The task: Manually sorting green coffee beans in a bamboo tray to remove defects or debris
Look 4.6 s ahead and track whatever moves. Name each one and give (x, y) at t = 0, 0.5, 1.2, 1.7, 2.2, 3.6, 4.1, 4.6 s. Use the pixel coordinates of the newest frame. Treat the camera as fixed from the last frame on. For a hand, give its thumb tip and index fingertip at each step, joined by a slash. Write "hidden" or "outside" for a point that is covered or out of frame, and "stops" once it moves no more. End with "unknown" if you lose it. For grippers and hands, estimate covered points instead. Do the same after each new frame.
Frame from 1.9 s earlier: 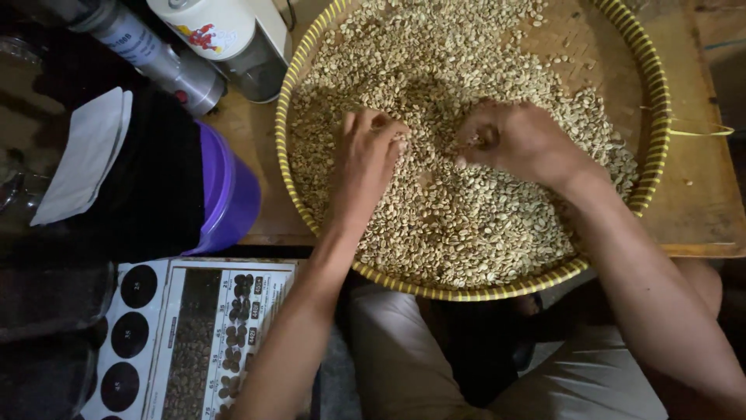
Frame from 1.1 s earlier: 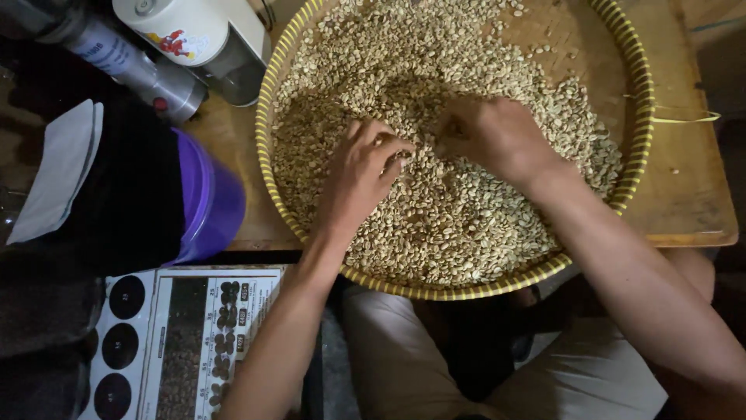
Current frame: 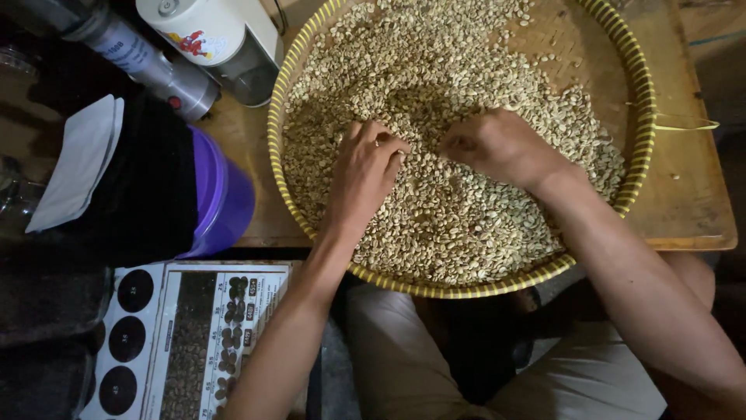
left hand: (397, 157)/(405, 152) (407, 153)/(411, 152) (408, 168)/(428, 160) (406, 166)/(415, 154) (420, 177)/(420, 163) (416, 192)/(411, 183) (419, 191)/(416, 186) (416, 152)/(409, 145)
right hand: (446, 156)/(438, 145) (463, 117)/(464, 139) (459, 118)/(461, 135) (447, 136)/(442, 143) (435, 170)/(433, 152) (434, 183)/(425, 174) (435, 161)/(426, 151) (429, 151)/(426, 154)

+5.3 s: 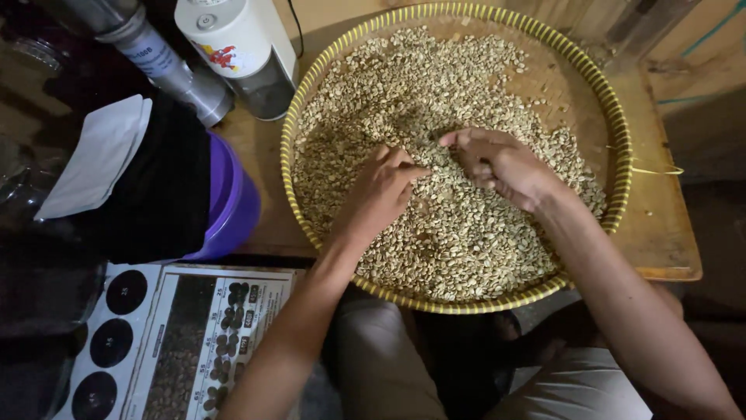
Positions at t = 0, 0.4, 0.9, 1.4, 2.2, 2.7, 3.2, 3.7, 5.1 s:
left hand: (405, 185)/(425, 177) (400, 179)/(418, 173) (404, 175)/(413, 177) (405, 178)/(412, 174) (407, 178)/(413, 174) (407, 180)/(413, 173) (397, 163)/(403, 156) (404, 175)/(407, 172) (407, 180)/(414, 181)
right hand: (465, 139)/(447, 159) (449, 156)/(440, 158) (439, 186)/(430, 177) (427, 202)/(424, 188) (437, 193)/(427, 189) (434, 200)/(429, 192) (434, 200)/(429, 193) (457, 158)/(448, 154) (460, 151)/(450, 157)

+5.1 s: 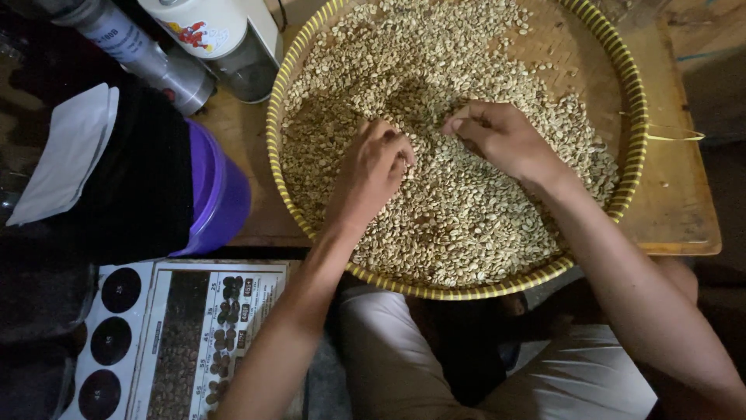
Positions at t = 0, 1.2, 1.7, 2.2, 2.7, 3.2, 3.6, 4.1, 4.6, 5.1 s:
left hand: (401, 160)/(409, 161) (396, 159)/(410, 159) (406, 171)/(420, 169) (398, 158)/(406, 159) (397, 160)/(407, 161) (421, 183)/(423, 183) (418, 190)/(418, 186) (418, 163)/(416, 161) (415, 158)/(412, 152) (425, 184)/(427, 178)
right hand: (455, 126)/(446, 133) (477, 135)/(460, 124) (454, 162)/(440, 156) (444, 158)/(434, 153) (439, 166)/(434, 158) (438, 159)/(436, 158) (461, 126)/(455, 144) (475, 115)/(464, 124) (425, 163)/(428, 175) (474, 117)/(471, 126)

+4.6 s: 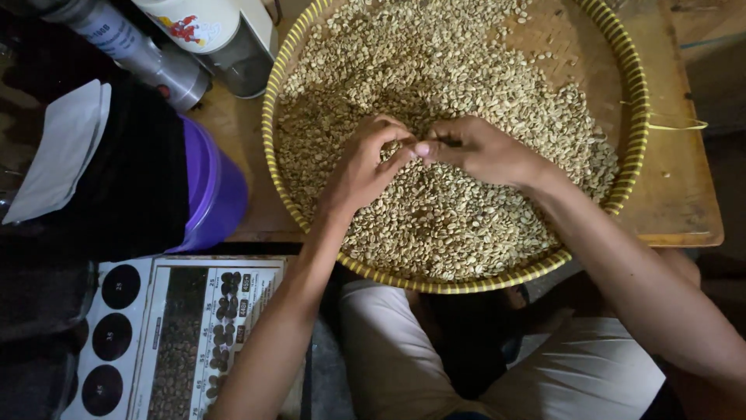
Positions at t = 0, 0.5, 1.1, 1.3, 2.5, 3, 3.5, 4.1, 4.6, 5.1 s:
left hand: (413, 150)/(410, 144) (424, 176)/(425, 171) (427, 172)/(427, 170) (422, 156)/(422, 151) (424, 170)/(425, 155) (410, 156)/(414, 146) (398, 152)/(407, 150) (411, 165)/(412, 159) (409, 166)/(412, 162) (424, 171)/(426, 170)
right hand: (423, 155)/(426, 167) (472, 108)/(469, 117) (464, 110)/(466, 123) (458, 115)/(442, 131) (463, 117)/(436, 125) (449, 122)/(435, 126) (437, 160)/(423, 152) (440, 178)/(434, 162) (445, 166)/(437, 156) (450, 166)/(437, 157)

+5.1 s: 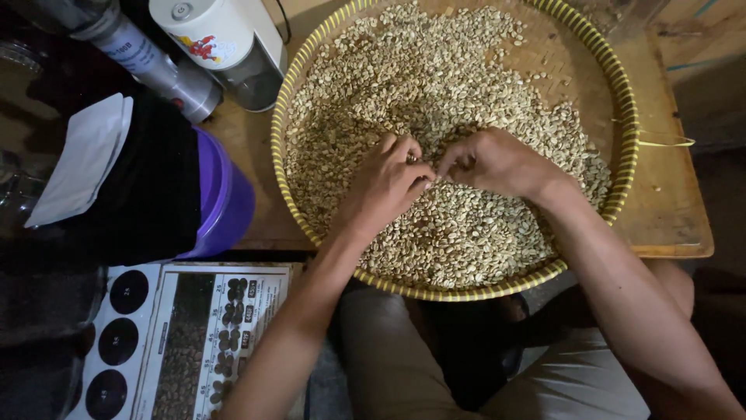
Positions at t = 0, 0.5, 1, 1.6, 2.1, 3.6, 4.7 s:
left hand: (425, 184)/(427, 182) (419, 171)/(421, 170) (410, 161)/(412, 160) (406, 155)/(406, 152) (411, 150)/(413, 146) (421, 189)/(427, 172) (397, 156)/(401, 152)
right hand: (449, 179)/(437, 170) (445, 177)/(437, 172) (434, 188)/(427, 176) (454, 138)/(451, 165) (453, 131)/(429, 154) (486, 97)/(490, 118) (429, 183)/(425, 175)

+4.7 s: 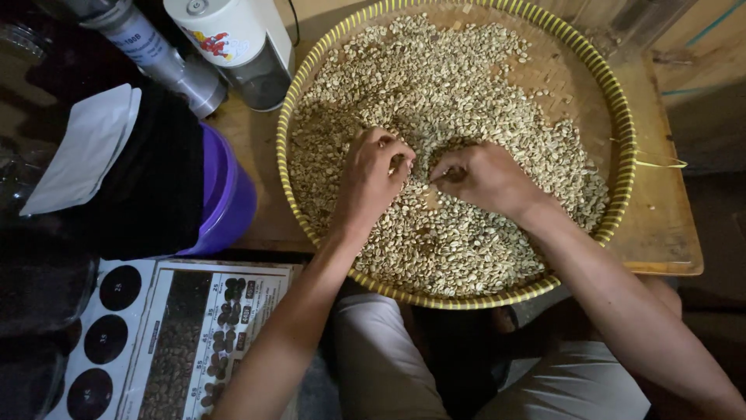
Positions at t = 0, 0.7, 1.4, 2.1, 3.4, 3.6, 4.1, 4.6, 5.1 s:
left hand: (403, 162)/(407, 159) (410, 179)/(415, 175) (408, 173)/(417, 172) (410, 180)/(418, 177) (430, 168)/(426, 161) (404, 159)/(410, 154) (400, 161)/(418, 143) (409, 163)/(415, 157) (397, 163)/(406, 158)
right hand: (435, 190)/(430, 182) (434, 200)/(426, 185) (452, 180)/(439, 174) (453, 178)/(439, 173) (443, 167)/(437, 172) (463, 146)/(458, 163) (470, 138)/(452, 148) (442, 188)/(445, 187) (448, 163)/(454, 161)

